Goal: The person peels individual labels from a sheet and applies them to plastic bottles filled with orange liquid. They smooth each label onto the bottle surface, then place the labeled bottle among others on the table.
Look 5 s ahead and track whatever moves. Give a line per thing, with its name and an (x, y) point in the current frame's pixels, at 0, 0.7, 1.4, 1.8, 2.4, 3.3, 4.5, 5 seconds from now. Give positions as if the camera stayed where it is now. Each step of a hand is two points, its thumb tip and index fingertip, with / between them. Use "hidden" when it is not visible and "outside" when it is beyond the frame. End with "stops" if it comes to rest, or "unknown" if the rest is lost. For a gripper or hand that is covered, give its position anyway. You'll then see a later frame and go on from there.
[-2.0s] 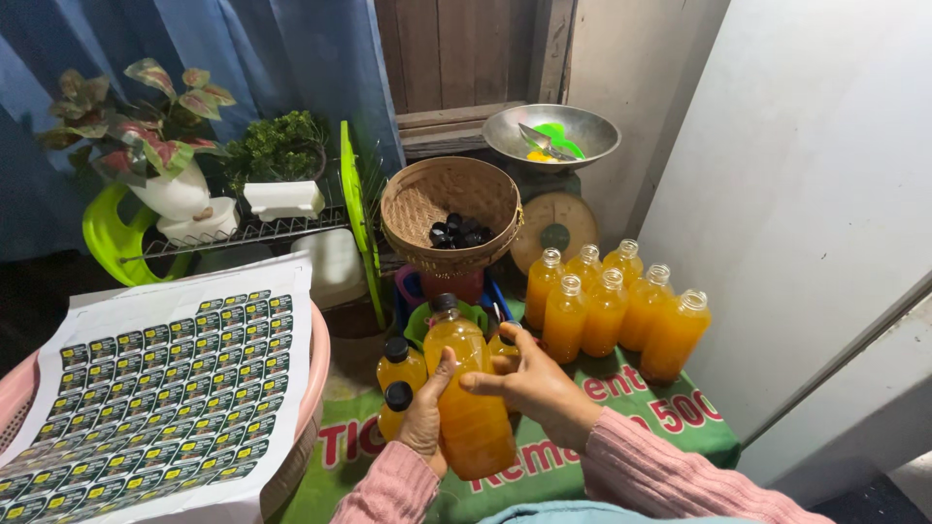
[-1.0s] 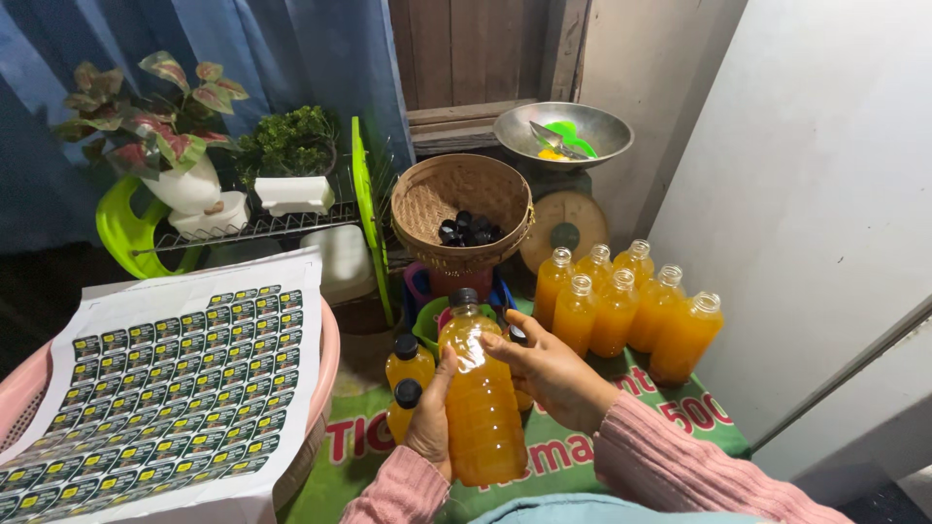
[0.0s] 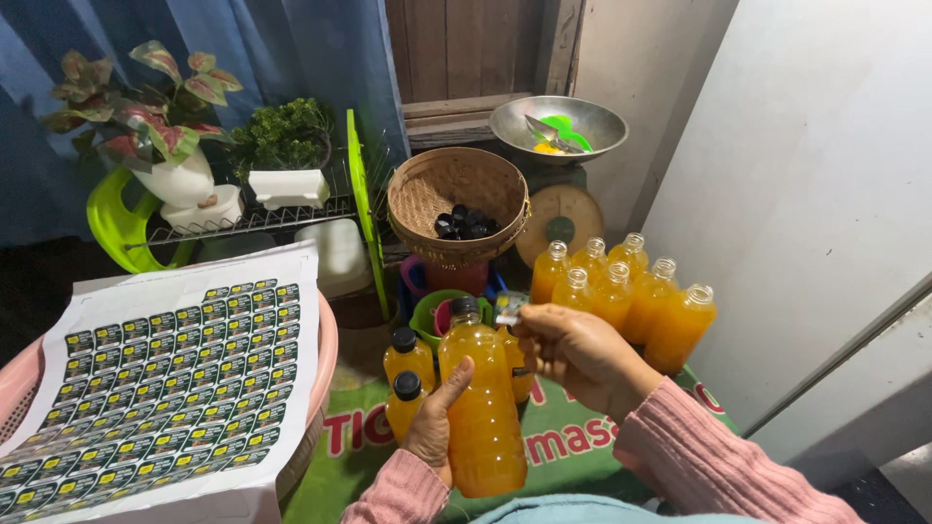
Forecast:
ribbed juice bottle with black cap: (481, 405) (482, 403) (482, 402) (480, 403) (484, 404) (485, 403) (491, 364) (495, 360)
small green and yellow sticker label: (510, 309) (487, 355) (485, 357) (485, 360) (488, 362) (489, 363) (497, 320) (501, 317)
left hand: (464, 361)/(492, 364) (455, 351)/(495, 356) (453, 348)/(503, 367) (451, 349)/(497, 362) (458, 349)/(497, 358) (466, 352)/(493, 355) (482, 316)/(491, 298) (485, 307)/(494, 291)
right hand: (529, 308)/(518, 317) (502, 352)/(511, 361) (500, 354)/(509, 365) (502, 355)/(508, 369) (504, 359)/(509, 368) (505, 359)/(514, 372) (524, 318)/(514, 329) (528, 312)/(518, 324)

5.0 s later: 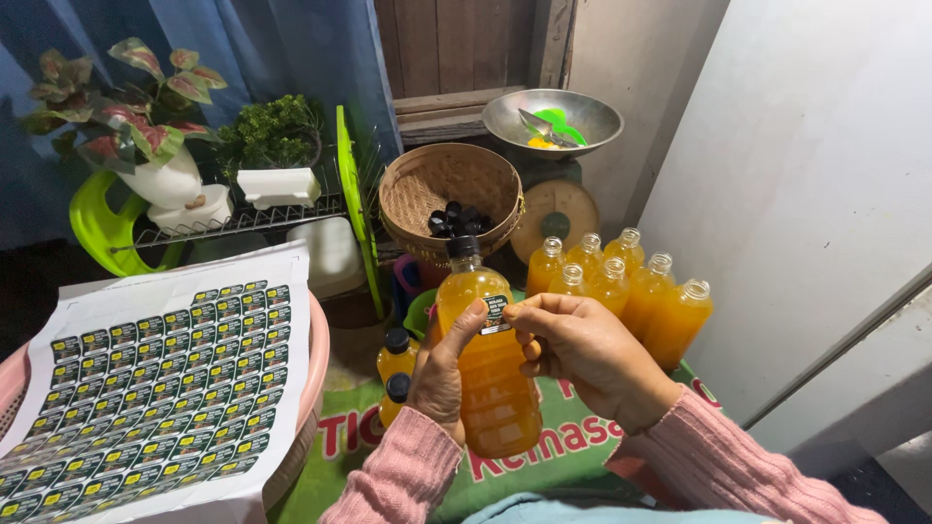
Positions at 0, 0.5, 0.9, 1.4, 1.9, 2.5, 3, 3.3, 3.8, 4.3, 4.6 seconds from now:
small green and yellow sticker label: (492, 314) (490, 316) (488, 306) (486, 305) (484, 307) (482, 305) (480, 304) (483, 307) (477, 306) (478, 305) (505, 332)
left hand: (476, 305)/(485, 289) (474, 308)/(484, 294) (473, 298)/(489, 292) (469, 299)/(481, 289) (470, 300)/(482, 290) (467, 298)/(486, 292) (460, 292)/(490, 285) (463, 297)/(495, 291) (456, 294)/(490, 290) (480, 326)/(491, 305) (503, 352)/(484, 299)
right hand: (520, 310)/(510, 322) (516, 311)/(508, 324) (513, 300)/(512, 316) (512, 300)/(506, 314) (510, 298)/(504, 312) (513, 290)/(514, 297) (488, 284)/(470, 276) (500, 288)/(474, 285) (491, 293)/(467, 279) (497, 294)/(473, 283) (476, 253)/(471, 250)

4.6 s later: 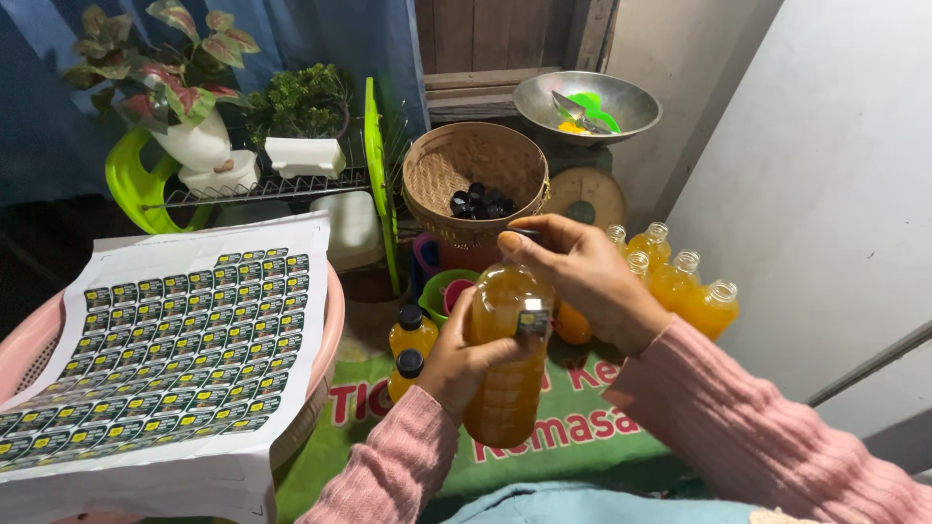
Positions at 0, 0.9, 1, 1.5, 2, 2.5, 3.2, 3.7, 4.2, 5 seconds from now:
ribbed juice bottle with black cap: (508, 349) (490, 398) (488, 398) (482, 418) stops
small green and yellow sticker label: (533, 323) (494, 406) (490, 408) (479, 406) hidden hidden hidden hidden hidden hidden
left hand: (528, 343)/(512, 287) (451, 295)/(450, 267) (454, 299)/(451, 269) (468, 296)/(455, 260) (527, 245)/(490, 160) (529, 241)/(490, 157) (526, 237)/(485, 159) (521, 228)/(484, 152) (520, 225)/(483, 145) (516, 246)/(474, 177)
right hand: (508, 238)/(502, 235) (478, 374)/(492, 348) (478, 375)/(493, 353) (482, 333)/(476, 281) (543, 257)/(565, 158) (547, 251)/(571, 155) (545, 250)/(567, 157) (539, 240)/(564, 149) (537, 236)/(558, 147) (530, 259)/(546, 177)

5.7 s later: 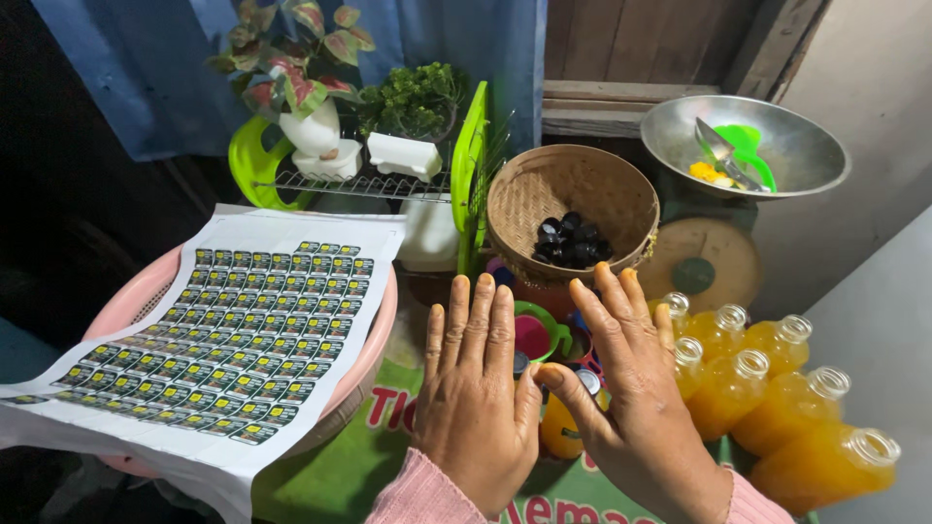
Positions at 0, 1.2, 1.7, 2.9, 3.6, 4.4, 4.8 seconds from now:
left hand: (536, 371)/(497, 285) (327, 312)/(286, 239) (319, 339)/(300, 274) (582, 357)/(551, 270) (694, 408)/(685, 324) (697, 437)/(695, 395) (685, 440)/(683, 396)

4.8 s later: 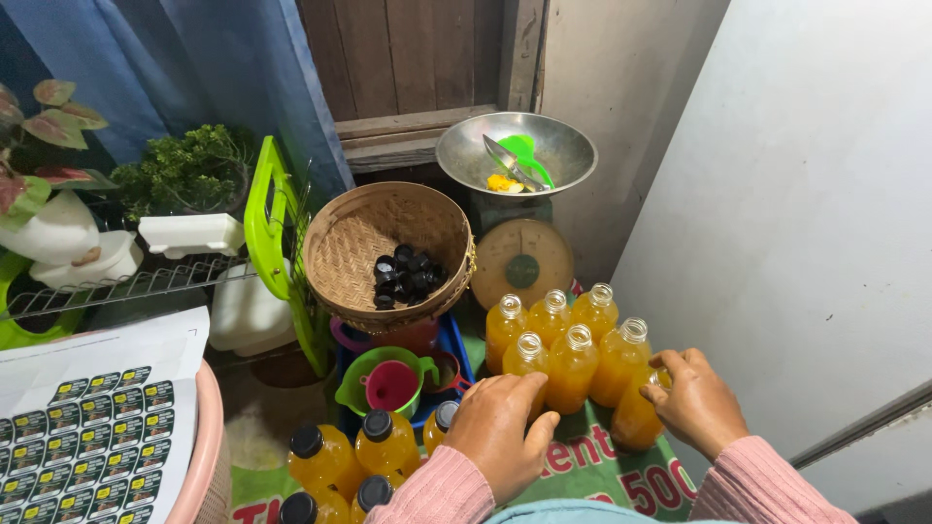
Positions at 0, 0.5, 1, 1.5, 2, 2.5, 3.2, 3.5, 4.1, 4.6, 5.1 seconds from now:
smooth uncapped juice bottle: (641, 409) (638, 415) (571, 386) (512, 352) (439, 347) (420, 350) (394, 299) (395, 321) (402, 388) (394, 405) (342, 421)
left hand: (552, 419)/(541, 379) (548, 423)/(538, 385) (599, 478)/(531, 342) (560, 384)/(515, 318) (470, 348)/(465, 299) (452, 354)/(439, 297) (428, 290)/(418, 241) (433, 313)/(430, 276) (446, 389)/(440, 321) (442, 401)/(404, 322) (401, 414)/(359, 333)
right hand: (645, 387)/(656, 365) (639, 397)/(649, 376) (573, 337)/(581, 320) (488, 294)/(502, 271) (510, 259)/(494, 274) (506, 294)/(483, 307) (500, 322)/(473, 317) (484, 338)/(459, 325) (456, 410)/(419, 336) (431, 450)/(383, 353) (383, 459)/(337, 368)

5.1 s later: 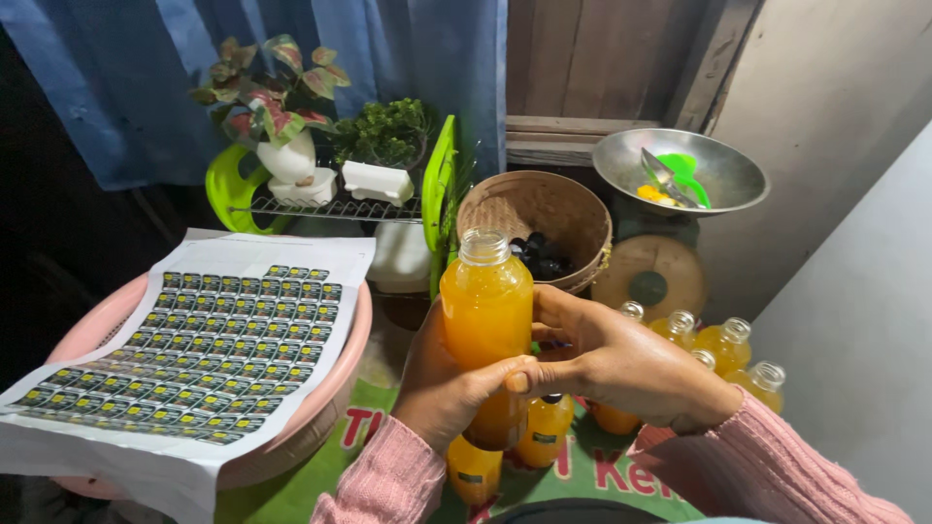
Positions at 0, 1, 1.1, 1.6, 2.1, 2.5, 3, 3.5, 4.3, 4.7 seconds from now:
smooth uncapped juice bottle: (488, 338) (366, 325) (374, 326) (422, 304) (456, 299) (462, 309) (461, 299) (469, 300) (516, 301) (582, 335)
black bottle cap: hidden hidden hidden hidden hidden hidden hidden (527, 256) (565, 216) (632, 243)
left hand: (527, 357)/(504, 283) (398, 360)/(400, 288) (404, 360)/(392, 287) (457, 333)/(447, 275) (492, 327)/(464, 271) (494, 322)/(470, 277) (491, 306)/(472, 273) (498, 305)/(483, 272) (546, 320)/(534, 286) (607, 369)/(594, 311)
right hand: (513, 379)/(481, 304) (373, 343)/(372, 294) (394, 346)/(388, 295) (557, 271)/(570, 282) (594, 277)/(596, 284) (544, 275)/(544, 273) (528, 304)/(524, 304) (524, 244)/(521, 243) (578, 222)/(579, 206) (646, 240)/(628, 226)

